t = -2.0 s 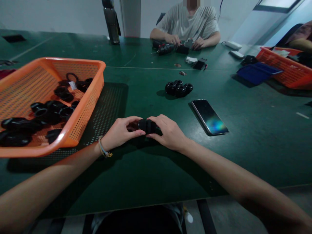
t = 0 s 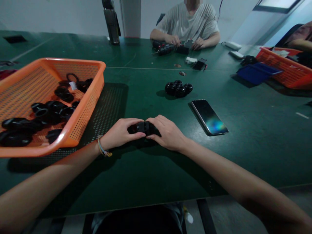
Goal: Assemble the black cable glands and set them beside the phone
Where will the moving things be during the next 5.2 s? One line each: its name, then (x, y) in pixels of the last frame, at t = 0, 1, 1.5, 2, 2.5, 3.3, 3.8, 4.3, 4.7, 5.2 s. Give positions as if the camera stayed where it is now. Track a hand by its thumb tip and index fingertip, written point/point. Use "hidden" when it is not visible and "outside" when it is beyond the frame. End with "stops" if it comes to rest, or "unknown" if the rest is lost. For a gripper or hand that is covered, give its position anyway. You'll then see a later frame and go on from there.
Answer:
left hand: (146, 134)/(146, 126) (148, 138)/(144, 126) (143, 130)/(141, 124) (146, 132)/(143, 125) (145, 130)/(145, 124) (145, 128)/(145, 124) (144, 126)/(146, 127) (144, 126)/(145, 122) (146, 126)/(145, 122) (144, 121)/(144, 125)
right hand: (146, 135)/(144, 125) (146, 135)/(144, 126) (147, 130)/(146, 119) (147, 135)/(142, 122) (146, 132)/(143, 122) (145, 129)/(144, 120) (145, 137)/(142, 121) (145, 131)/(143, 119) (146, 127)/(144, 119) (145, 128)/(144, 117)

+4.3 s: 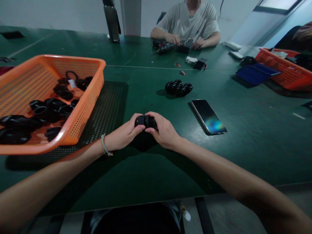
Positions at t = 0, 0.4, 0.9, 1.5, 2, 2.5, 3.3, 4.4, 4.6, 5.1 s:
left hand: (144, 125)/(145, 121) (146, 125)/(145, 121) (144, 120)/(143, 124) (146, 124)/(145, 121) (139, 111)/(145, 119) (139, 109)/(143, 128) (137, 116)/(144, 121) (138, 116)/(145, 123) (139, 117)/(144, 123) (141, 114)/(146, 122)
right hand: (144, 129)/(143, 118) (145, 126)/(144, 118) (144, 126)/(144, 116) (146, 125)/(145, 119) (144, 129)/(142, 116) (151, 117)/(147, 120) (153, 116)/(149, 122) (152, 117)/(147, 122) (153, 117)/(148, 122) (154, 115)/(149, 120)

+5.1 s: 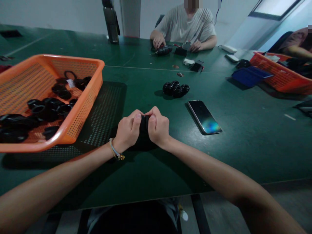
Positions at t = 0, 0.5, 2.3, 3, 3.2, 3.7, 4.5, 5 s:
left hand: (139, 114)/(144, 122) (137, 114)/(144, 124) (137, 115)/(143, 122) (140, 119)/(141, 122) (140, 115)/(145, 121) (136, 114)/(144, 128) (138, 117)/(143, 122) (140, 112)/(142, 129)
right hand: (152, 115)/(146, 120) (150, 117)/(147, 123) (151, 118)/(147, 124) (152, 117)/(148, 123) (151, 116)/(146, 121) (148, 120)/(144, 123) (151, 117)/(146, 122) (148, 125)/(143, 124)

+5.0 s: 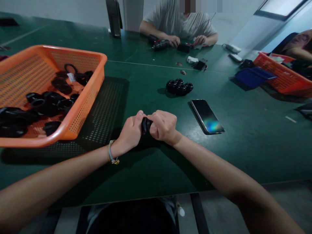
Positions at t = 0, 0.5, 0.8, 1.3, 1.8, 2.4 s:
left hand: (143, 109)/(144, 127) (139, 112)/(147, 121) (140, 113)/(146, 121) (143, 115)/(145, 121) (142, 108)/(147, 125) (143, 116)/(144, 120)
right hand: (152, 123)/(146, 122) (154, 116)/(147, 119) (155, 115)/(149, 120) (155, 115)/(150, 121) (152, 119)/(146, 119) (155, 115)/(150, 121)

